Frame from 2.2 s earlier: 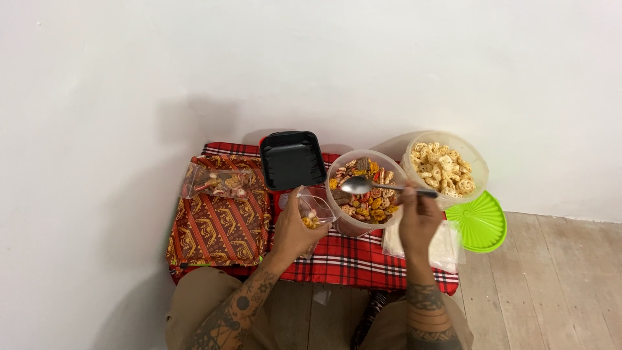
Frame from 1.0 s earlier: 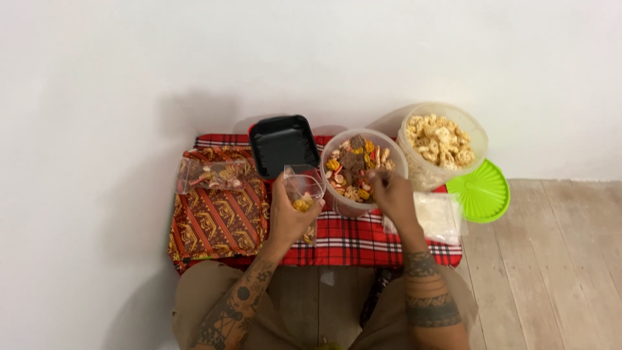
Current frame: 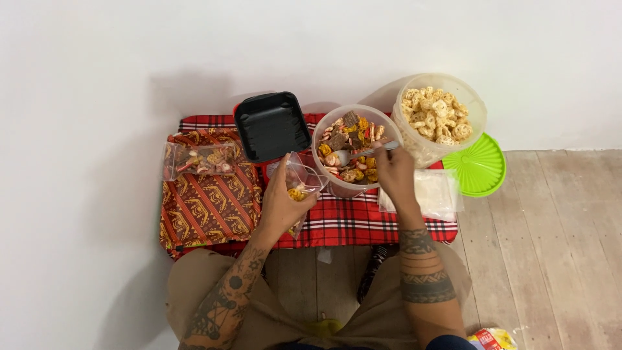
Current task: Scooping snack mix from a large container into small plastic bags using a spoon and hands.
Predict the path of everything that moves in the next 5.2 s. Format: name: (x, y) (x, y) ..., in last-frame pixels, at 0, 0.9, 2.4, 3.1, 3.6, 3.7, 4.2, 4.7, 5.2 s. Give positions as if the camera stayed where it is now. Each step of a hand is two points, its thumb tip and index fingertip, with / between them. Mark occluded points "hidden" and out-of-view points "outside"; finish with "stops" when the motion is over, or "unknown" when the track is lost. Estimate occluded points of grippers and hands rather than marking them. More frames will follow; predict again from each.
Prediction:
metal spoon: (363, 153) (336, 178) (329, 183) (330, 184) (328, 182) (326, 186) (323, 187) (322, 187) (327, 180)
small clear plastic bag of snack mix: (302, 191) (313, 197) stops
left hand: (318, 197)/(289, 155) (324, 211)/(305, 166) (316, 215)/(307, 179) (316, 214)/(307, 182) stops
right hand: (376, 146)/(371, 149) (345, 175)/(342, 170) (349, 170)/(337, 180) (348, 172)/(337, 182) (345, 176)/(338, 180) (334, 183)/(328, 190) (330, 182)/(322, 191) (326, 185)/(319, 187) (341, 172)/(332, 175)

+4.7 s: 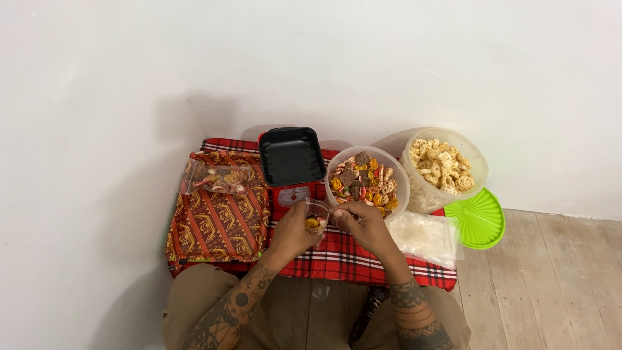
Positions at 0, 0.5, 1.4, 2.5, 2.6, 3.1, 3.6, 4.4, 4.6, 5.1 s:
metal spoon: (331, 213) (337, 208) (346, 203) (345, 211) (346, 210) (345, 207) (389, 178) (367, 192) (374, 189) (390, 181)
small clear plastic bag of snack mix: (316, 222) (317, 222) (329, 233) (325, 222) (324, 221) (316, 215) (315, 212) (315, 211) (313, 211) (318, 215)
left hand: (324, 238)/(311, 209) (324, 235)/(312, 208) (333, 245)/(326, 212) (335, 239)/(330, 213) (333, 236)/(328, 211) (333, 226)/(321, 201) (331, 226)/(318, 202) (329, 225)/(317, 200) (328, 223)/(316, 200) (329, 232)/(320, 211)
right hand: (335, 211)/(328, 213) (351, 202)/(342, 203) (335, 223)/(343, 188) (361, 199)/(358, 196) (363, 201)/(361, 196) (372, 200)/(369, 194) (419, 182)/(422, 187) (365, 194)/(365, 193) (385, 183)/(383, 189) (418, 175)/(408, 177)

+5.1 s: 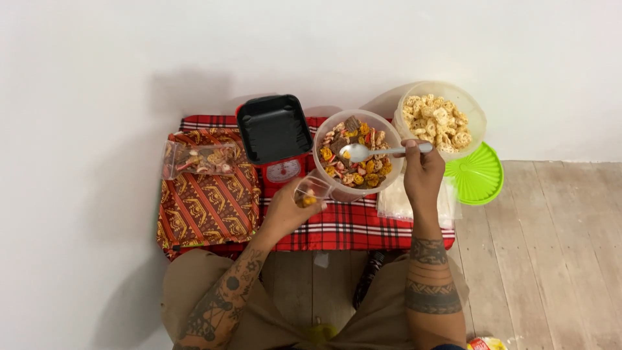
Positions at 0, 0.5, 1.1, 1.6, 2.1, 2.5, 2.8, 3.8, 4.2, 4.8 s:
metal spoon: (384, 151) (335, 180) (360, 159) (360, 164) (381, 148) (381, 147) (351, 165) (337, 176) (338, 176) (333, 181)
right hand: (413, 142)/(403, 145) (344, 176)/(337, 176) (390, 151)/(383, 157) (357, 159)/(355, 164) (409, 140)/(397, 142) (411, 139)/(400, 142) (372, 154)/(364, 157) (352, 173)/(345, 173) (352, 171)/(346, 172) (342, 177)/(335, 179)

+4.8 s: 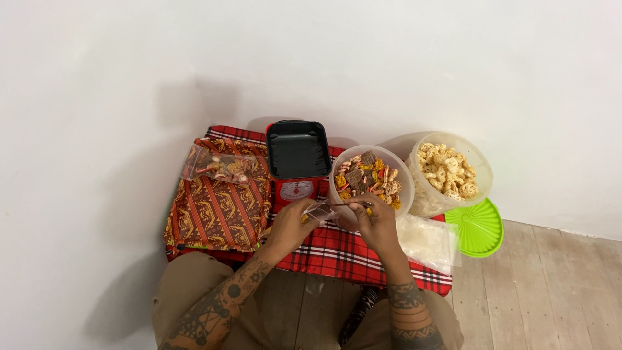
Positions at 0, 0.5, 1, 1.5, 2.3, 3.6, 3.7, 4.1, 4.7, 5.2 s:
metal spoon: (342, 204) (339, 204) (337, 208) (342, 207) (341, 207) (338, 210) (335, 212) (337, 212) (361, 202) (368, 199)
left hand: (319, 223)/(316, 208) (334, 224)/(325, 207) (322, 235)/(319, 212) (327, 233)/(323, 209) (319, 233)/(318, 206) stops
right hand: (352, 202)/(344, 203) (346, 203)/(341, 203) (342, 209)/(336, 206) (372, 201)/(342, 204) (364, 200)/(341, 207) (355, 202)/(338, 207) (347, 205)/(331, 209) (350, 206)/(335, 208) (380, 195)/(361, 198) (379, 191)/(370, 193)

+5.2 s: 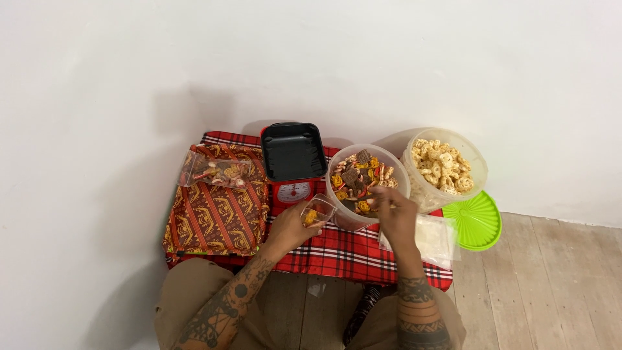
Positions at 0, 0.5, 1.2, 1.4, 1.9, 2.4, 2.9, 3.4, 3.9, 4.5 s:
metal spoon: (367, 197) (366, 198) (377, 187) (381, 186) (374, 187) (387, 182) (348, 194) (348, 195) (347, 196) (339, 204)
small clear plastic bag of snack mix: (315, 214) (316, 213) (306, 203) (300, 193) (274, 189) (297, 212) (309, 228) (310, 225) (307, 213) (307, 209)
left hand: (322, 233)/(313, 207) (322, 232)/(314, 205) (322, 217)/(310, 193) (321, 207)/(293, 175) (254, 172)/(272, 170) (303, 193)/(301, 199) (315, 202)/(311, 215) (329, 233)/(314, 205) (320, 224)/(304, 197) (316, 227)/(305, 199)
right hand: (378, 189)/(369, 191) (366, 194)/(367, 193) (398, 181)/(393, 185) (397, 178)/(393, 184) (385, 178)/(376, 180) (415, 174)/(401, 177) (362, 187)/(352, 190) (368, 188)/(359, 189) (360, 193)/(354, 194) (348, 201)/(342, 201)

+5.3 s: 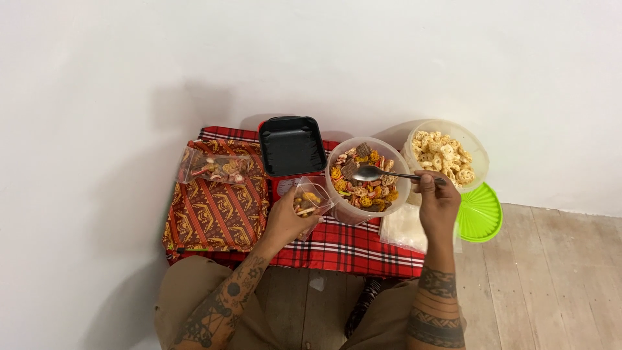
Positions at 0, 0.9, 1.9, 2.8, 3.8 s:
metal spoon: (397, 175) (377, 195) (377, 195) (390, 191) (394, 196)
small clear plastic bag of snack mix: (308, 204) (306, 201) (280, 128) (295, 136) (295, 136)
left hand: (321, 221)/(306, 195) (325, 217)/(311, 189) (303, 163)/(278, 143) (250, 147)/(254, 147) (254, 202)/(248, 192)
right hand: (427, 173)/(417, 174) (297, 237)/(316, 199) (276, 143)/(292, 124) (395, 171)/(394, 168) (426, 200)/(423, 195)

